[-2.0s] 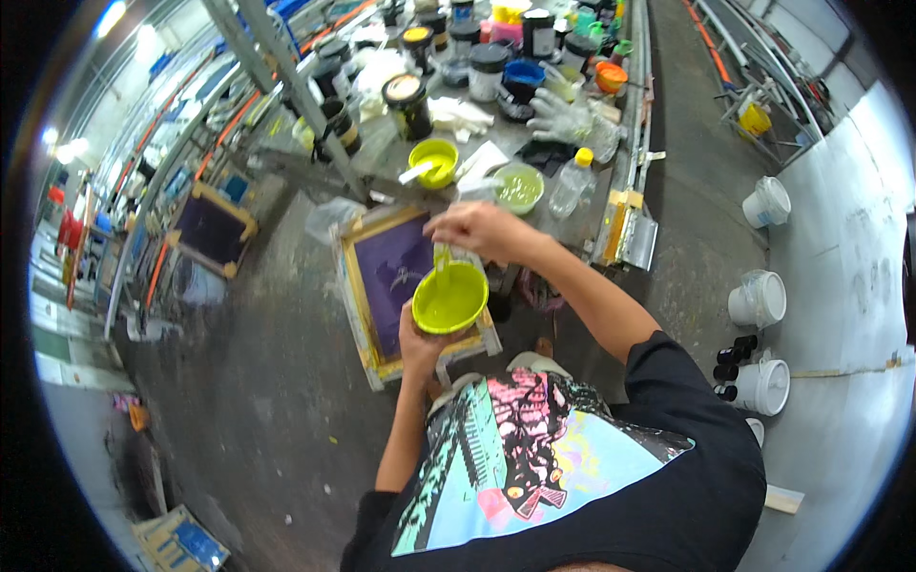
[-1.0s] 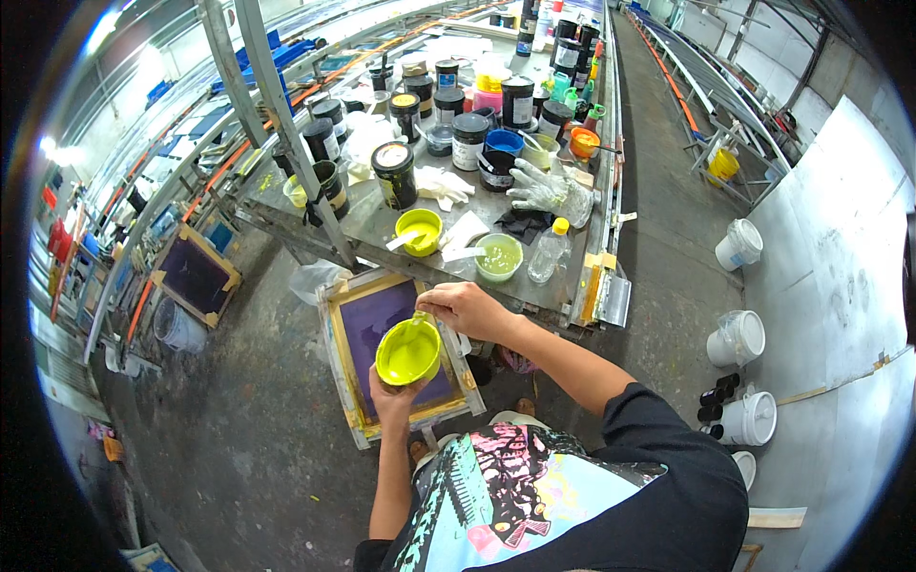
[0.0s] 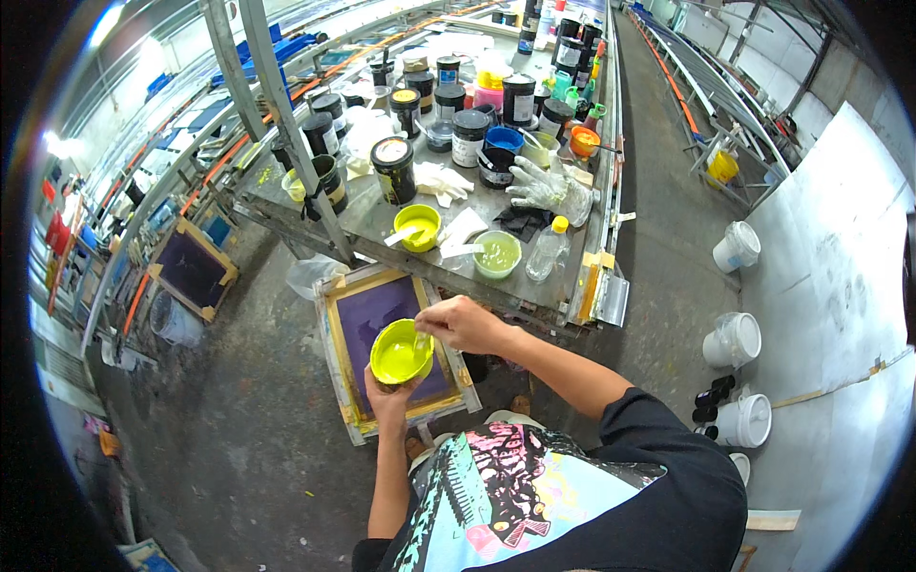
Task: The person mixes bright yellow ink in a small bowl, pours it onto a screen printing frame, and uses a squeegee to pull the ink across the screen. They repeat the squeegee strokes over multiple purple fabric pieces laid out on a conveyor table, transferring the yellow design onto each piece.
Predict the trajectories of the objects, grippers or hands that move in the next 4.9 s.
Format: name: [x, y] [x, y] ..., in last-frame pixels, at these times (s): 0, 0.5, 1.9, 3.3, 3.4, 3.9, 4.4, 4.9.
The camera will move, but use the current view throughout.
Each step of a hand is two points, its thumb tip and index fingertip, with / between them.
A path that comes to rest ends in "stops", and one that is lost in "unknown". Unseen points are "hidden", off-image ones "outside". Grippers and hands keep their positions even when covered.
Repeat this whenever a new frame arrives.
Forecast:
yellow ink mixing bowl: [401, 353] [401, 351] [393, 352] [403, 361] [406, 362] [406, 364] [401, 365] [387, 368]
ink-coated stirring spatula: [419, 340] [410, 349] [411, 347] [408, 370] [412, 349] [404, 351] [401, 380] [402, 374]
left hand: [422, 376]/[389, 355] [421, 373]/[389, 353] [412, 374]/[377, 355] [421, 385]/[388, 360] [423, 386]/[389, 362] [422, 390]/[388, 364] [421, 389]/[388, 364] [403, 393]/[371, 368]
right hand: [425, 331]/[419, 320] [420, 336]/[412, 329] [418, 328]/[413, 323] [419, 357]/[410, 356] [420, 332]/[411, 326] [413, 346]/[401, 341] [415, 374]/[405, 372] [413, 365]/[407, 362]

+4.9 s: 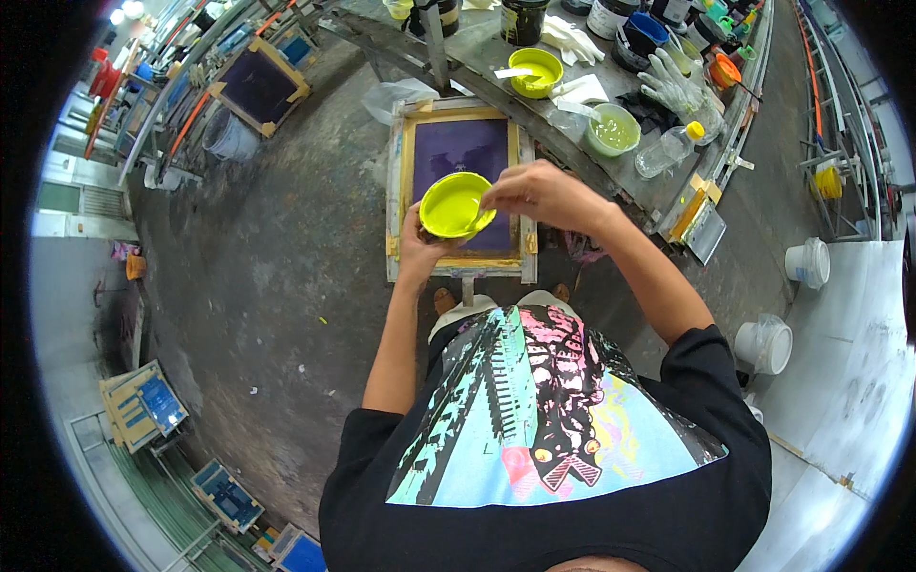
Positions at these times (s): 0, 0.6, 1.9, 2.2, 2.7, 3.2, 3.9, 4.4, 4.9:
yellow ink mixing bowl: [457, 206] [473, 210] [480, 213] [452, 214] [466, 212] [489, 210] [488, 209] [483, 207] [482, 217]
ink-coated stirring spatula: [478, 216] [470, 199] [473, 175] [441, 179] [456, 173] [486, 172] [481, 170] [478, 169] [476, 178]
clear bottle with yellow cap: [667, 150] [667, 150] [667, 150] [667, 150] [663, 177] [568, 199] [591, 189] [678, 156] [676, 154]
left hand: [465, 239]/[437, 200] [479, 241]/[456, 204] [486, 248]/[464, 210] [460, 249]/[436, 214] [474, 245]/[449, 208] [491, 243]/[467, 199] [494, 242]/[467, 199] [490, 243]/[466, 201] [487, 249]/[467, 208]
right hand: [495, 209]/[488, 204] [486, 184]/[483, 178] [542, 156]/[561, 131] [652, 164]/[687, 171] [653, 180]/[670, 169] [595, 221]/[586, 176] [612, 218]/[607, 170] [663, 157]/[688, 152] [568, 155]/[560, 148]

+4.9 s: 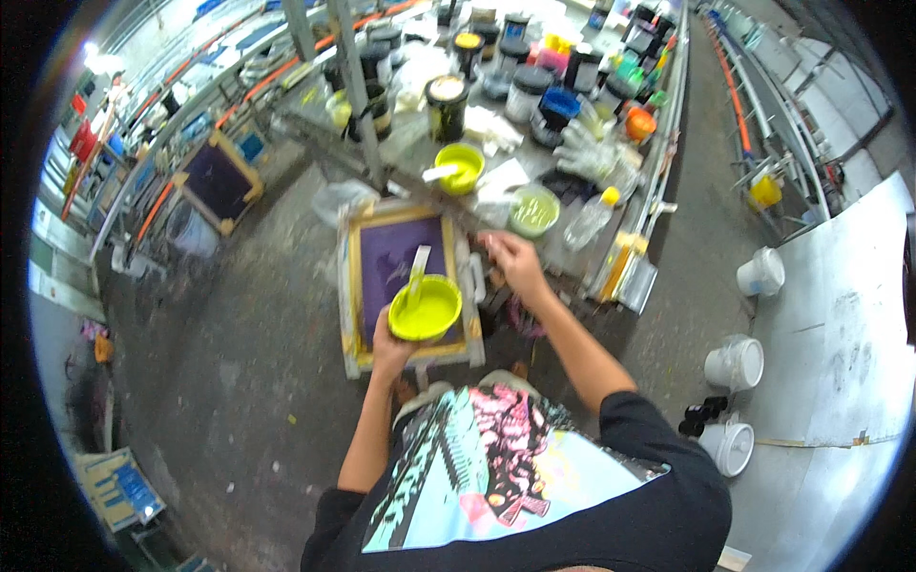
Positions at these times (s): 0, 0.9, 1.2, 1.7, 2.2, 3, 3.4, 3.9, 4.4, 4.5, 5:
yellow ink mixing bowl: [425, 309] [419, 304] stops
ink-coated stirring spatula: [417, 275] [434, 297] [437, 273] [438, 291] [420, 295] [412, 287] [418, 279] [437, 279] [410, 300] [421, 306] [428, 269]
right hand: [493, 242]/[487, 236] [443, 277]/[440, 272] [448, 261]/[445, 254] [443, 277]/[440, 271] [438, 278]/[431, 269] [434, 277]/[426, 268] [440, 268]/[434, 262] [447, 271]/[441, 263] [427, 299]/[418, 293] [434, 293]/[425, 287] [432, 268]/[425, 260]

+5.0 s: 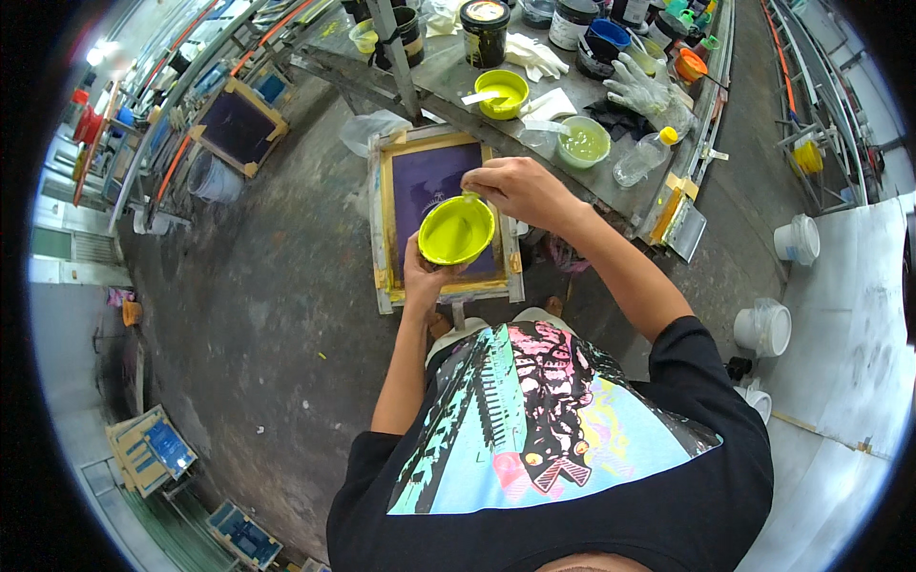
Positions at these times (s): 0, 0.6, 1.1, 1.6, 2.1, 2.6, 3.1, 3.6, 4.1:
yellow ink mixing bowl: [457, 232] [447, 237] [443, 249] [445, 248] [418, 241] [439, 226] [406, 234] [401, 227] [404, 244]
ink-coated stirring spatula: [468, 202] [453, 244] [443, 241] [440, 227] [465, 223] [465, 211] [424, 218] [447, 215] [416, 228]
left hand: [467, 262]/[437, 227] [462, 269]/[434, 233] [451, 278]/[427, 247] [445, 273]/[420, 238] [410, 262]/[392, 233] [425, 250]/[409, 214] [407, 262]/[386, 232] [407, 251]/[383, 222] [409, 271]/[395, 246]
right hand: [473, 201]/[466, 192] [464, 236]/[454, 230] [460, 222]/[451, 214] [475, 208]/[468, 203] [510, 206]/[506, 201] [506, 199]/[503, 192] [453, 211]/[443, 206] [445, 213]/[440, 206] [410, 199]/[410, 186]

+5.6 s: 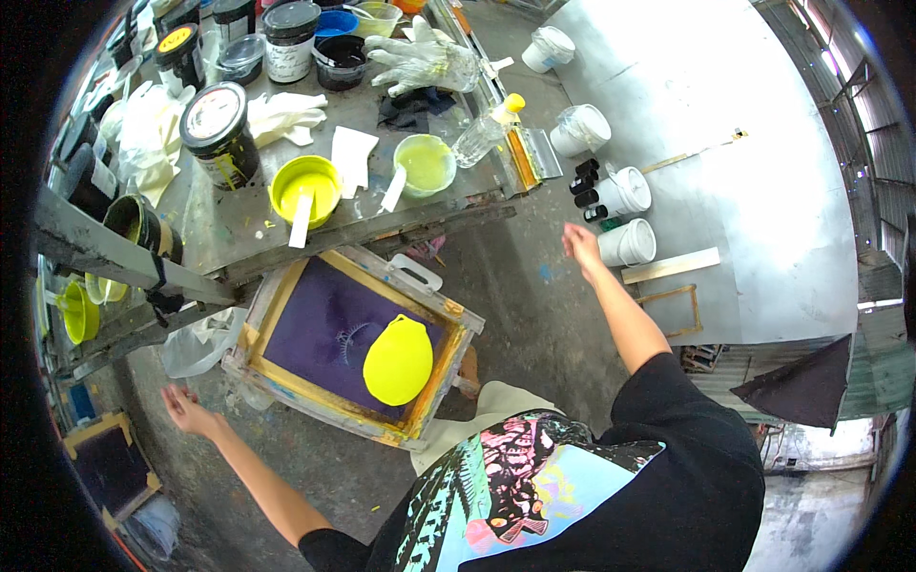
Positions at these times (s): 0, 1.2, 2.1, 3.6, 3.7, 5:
screen printing frame with purple mesh: [353, 340] [357, 351] [284, 554] hidden hidden hidden
squeegee with metal handle: [534, 156] [468, 522] outside hidden hidden hidden
left hand: [174, 385]/[163, 385] [468, 524]/[460, 526] outside unknown
right hand: [567, 230]/[563, 228] [388, 274]/[384, 255] [282, 495]/[279, 485] unknown

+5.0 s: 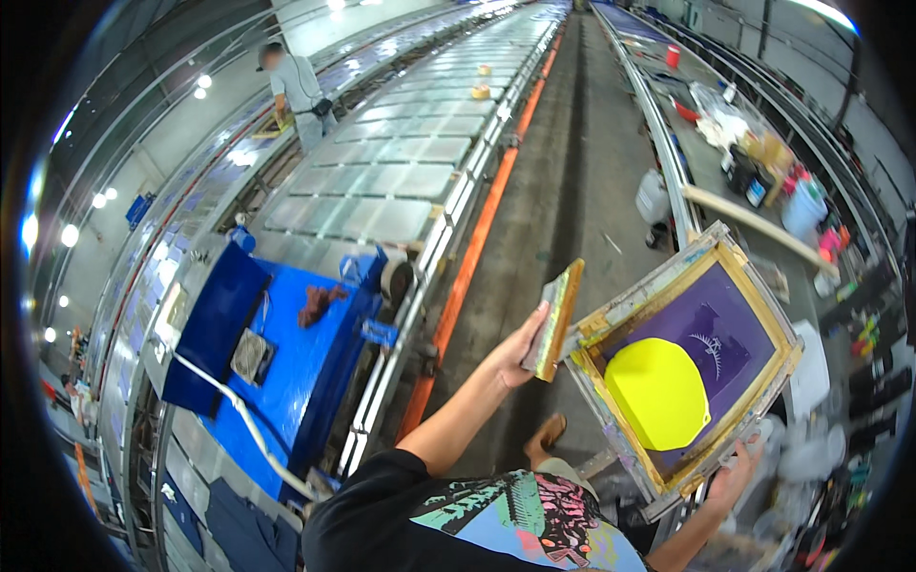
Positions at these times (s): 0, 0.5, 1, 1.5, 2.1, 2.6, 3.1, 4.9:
screen printing frame with purple mesh: [681, 368] [602, 159] [622, 107] [598, 74] [590, 45] [589, 36] [582, 29] [625, 31]
squeegee with metal handle: [555, 320] [505, 172] [554, 95] [550, 74] [551, 45] [551, 38] [549, 30] [614, 31]
left hand: [536, 306]/[566, 322] [493, 163]/[519, 171] [543, 87]/[558, 95] [541, 67]/[554, 75] [546, 41]/[554, 46] [547, 36]/[552, 39] [546, 29]/[550, 32] [613, 28]/[614, 32]
right hand: [738, 446]/[754, 429] [683, 191]/[688, 184] [680, 142]/[691, 146] [643, 91]/[648, 92] [623, 61]/[627, 60] [609, 45]/[612, 45] [599, 35]/[601, 34] [629, 33]/[637, 34]

